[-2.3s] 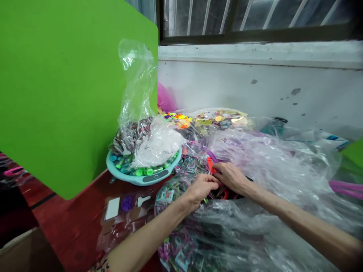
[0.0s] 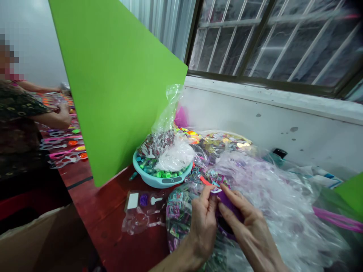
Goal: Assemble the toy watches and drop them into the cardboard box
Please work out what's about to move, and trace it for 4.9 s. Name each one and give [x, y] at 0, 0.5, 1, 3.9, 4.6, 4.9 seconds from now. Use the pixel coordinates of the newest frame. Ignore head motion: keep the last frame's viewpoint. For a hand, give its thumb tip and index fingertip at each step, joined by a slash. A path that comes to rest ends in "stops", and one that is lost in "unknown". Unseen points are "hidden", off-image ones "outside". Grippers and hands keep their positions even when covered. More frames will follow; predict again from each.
purple toy watch: [226, 206] [222, 214] [224, 221] hidden hidden hidden
red-orange toy watch: [211, 185] [211, 185] [211, 185] [201, 228] [190, 233] [199, 237]
left hand: [218, 192]/[227, 195] [218, 202]/[231, 203] [215, 205]/[226, 215] [196, 198]/[203, 197] [195, 197]/[200, 205] [203, 203]/[206, 200]
right hand: [218, 202]/[215, 185] [219, 202]/[217, 185] [231, 192]/[228, 197] [209, 207]/[215, 222] [208, 249]/[196, 234] [201, 249]/[192, 266]

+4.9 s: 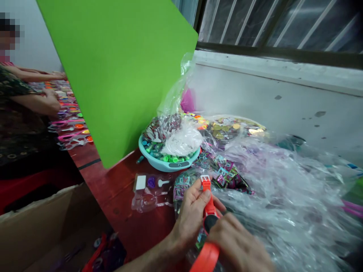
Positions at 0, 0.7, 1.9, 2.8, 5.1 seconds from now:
red-orange toy watch: [210, 222] [220, 213] [216, 211] [210, 208] hidden
left hand: [213, 188]/[216, 185] [206, 191]/[214, 177] [204, 194]/[211, 180] [203, 208]/[218, 209] unknown
right hand: [212, 234]/[202, 248] [218, 195]/[236, 227] [215, 194]/[227, 222] [244, 176]/[241, 183] [224, 133]/[225, 132]

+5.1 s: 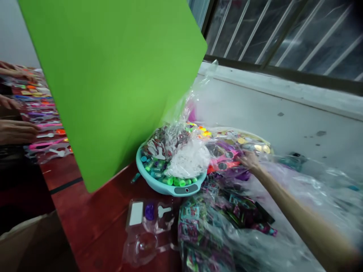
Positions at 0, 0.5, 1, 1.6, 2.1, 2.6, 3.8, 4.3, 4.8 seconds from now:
bunch of pink, red and purple toy watches: [227, 161] [283, 173] [272, 220] stops
purple toy watch: hidden [284, 142] [317, 211] outside outside outside outside outside outside
right hand: [234, 150]/[235, 148] [285, 156]/[282, 155] [314, 191]/[297, 187] [330, 251]/[300, 231] unknown

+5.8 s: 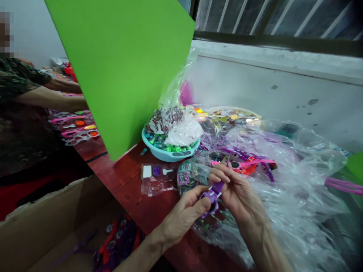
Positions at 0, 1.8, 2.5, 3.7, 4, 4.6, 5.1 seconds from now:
purple toy watch: hidden [244, 145] [199, 188] [223, 195] [197, 199] [194, 207] [190, 207]
right hand: [221, 166]/[230, 169] [243, 145]/[246, 149] [205, 182]/[205, 187] [242, 173]/[231, 178] [201, 193]/[200, 183] [194, 200]/[199, 215] [192, 198]/[196, 210]

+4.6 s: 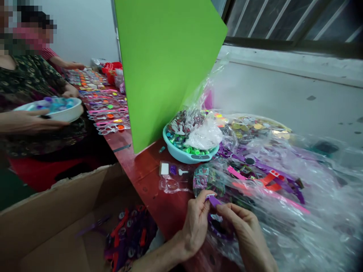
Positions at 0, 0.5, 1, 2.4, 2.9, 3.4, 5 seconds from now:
purple toy watch: [215, 212] [209, 210] [209, 226] [193, 214] [194, 222] [196, 231] hidden
left hand: [213, 197]/[218, 194] [207, 197]/[214, 196] [206, 212]/[211, 223] [193, 195]/[201, 194] unknown
right hand: [217, 204]/[219, 221] [215, 201]/[216, 215] [212, 206]/[210, 201] [197, 212]/[205, 238] unknown

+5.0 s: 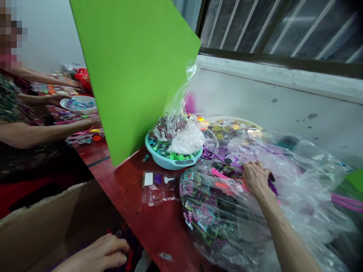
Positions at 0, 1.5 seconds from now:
left hand: [123, 256]/[129, 256] [213, 204]/[216, 199]
right hand: [246, 171]/[242, 171] [225, 250]/[227, 250]

